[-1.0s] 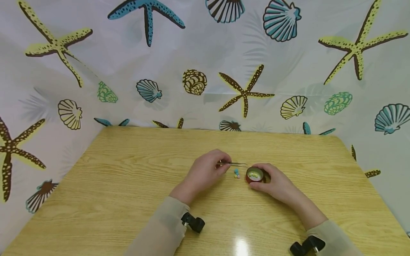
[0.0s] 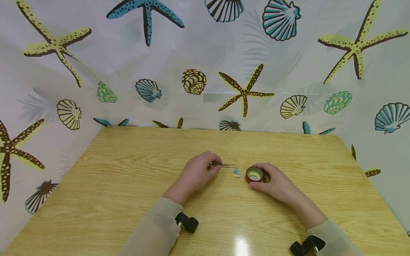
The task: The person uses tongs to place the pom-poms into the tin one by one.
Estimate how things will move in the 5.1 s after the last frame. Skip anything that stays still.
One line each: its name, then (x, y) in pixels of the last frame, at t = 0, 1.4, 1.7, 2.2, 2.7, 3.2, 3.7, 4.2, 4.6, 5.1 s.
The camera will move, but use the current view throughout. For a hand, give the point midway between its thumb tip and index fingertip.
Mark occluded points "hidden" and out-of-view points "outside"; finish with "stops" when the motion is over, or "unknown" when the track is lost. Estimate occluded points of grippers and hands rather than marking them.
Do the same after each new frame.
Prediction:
metal tweezers: (222, 165) (220, 164) (217, 162) (218, 158) (233, 160) (239, 166) (238, 166) (234, 167) (226, 160) (219, 162)
larger blue pom-pom: (236, 170) (234, 168) (231, 165) (231, 159) (248, 162) (253, 169) (251, 169) (250, 171) hidden hidden
left hand: (209, 163) (208, 162) (205, 159) (205, 156) (218, 158) (223, 163) (222, 164) (219, 164) (212, 159) (206, 159)

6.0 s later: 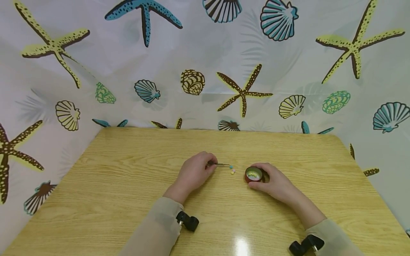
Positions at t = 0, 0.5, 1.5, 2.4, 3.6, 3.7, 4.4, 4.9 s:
metal tweezers: (218, 164) (219, 161) (237, 163) (239, 167) (223, 165) (223, 166) (221, 167) (218, 166)
small blue pom-pom: (231, 167) (232, 163) (252, 165) (253, 177) stops
left hand: (205, 162) (206, 159) (222, 161) (224, 164) (209, 163) (209, 163) (207, 164) (205, 164)

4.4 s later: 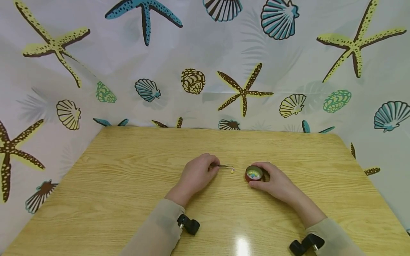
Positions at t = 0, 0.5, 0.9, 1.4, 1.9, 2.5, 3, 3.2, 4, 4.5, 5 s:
metal tweezers: (222, 166) (219, 165) (217, 163) (223, 160) (235, 162) (238, 166) (235, 163) (228, 163) (219, 166) stops
pink pom-pom: (234, 169) (230, 168) (229, 165) (236, 161) (249, 164) (251, 168) hidden hidden hidden hidden hidden
left hand: (207, 164) (205, 163) (204, 161) (209, 158) (220, 160) (223, 163) (220, 162) (214, 161) (206, 163) stops

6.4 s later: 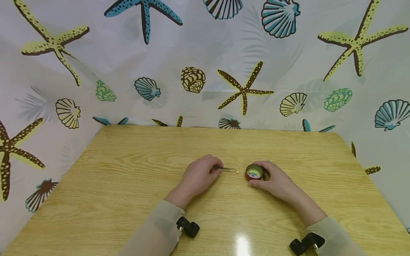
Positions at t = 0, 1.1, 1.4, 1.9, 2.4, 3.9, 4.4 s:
metal tweezers: (224, 169) (225, 166) (225, 168) (225, 168) (225, 163) (237, 165) (226, 162)
left hand: (210, 166) (211, 164) (212, 165) (211, 165) (212, 161) (222, 162) (211, 160)

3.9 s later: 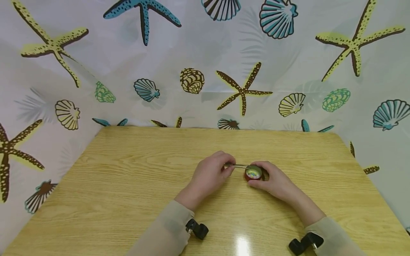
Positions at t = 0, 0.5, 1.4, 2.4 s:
metal tweezers: (236, 165) (225, 162) (211, 162) (224, 162)
left hand: (221, 162) (211, 161) (198, 160) (210, 160)

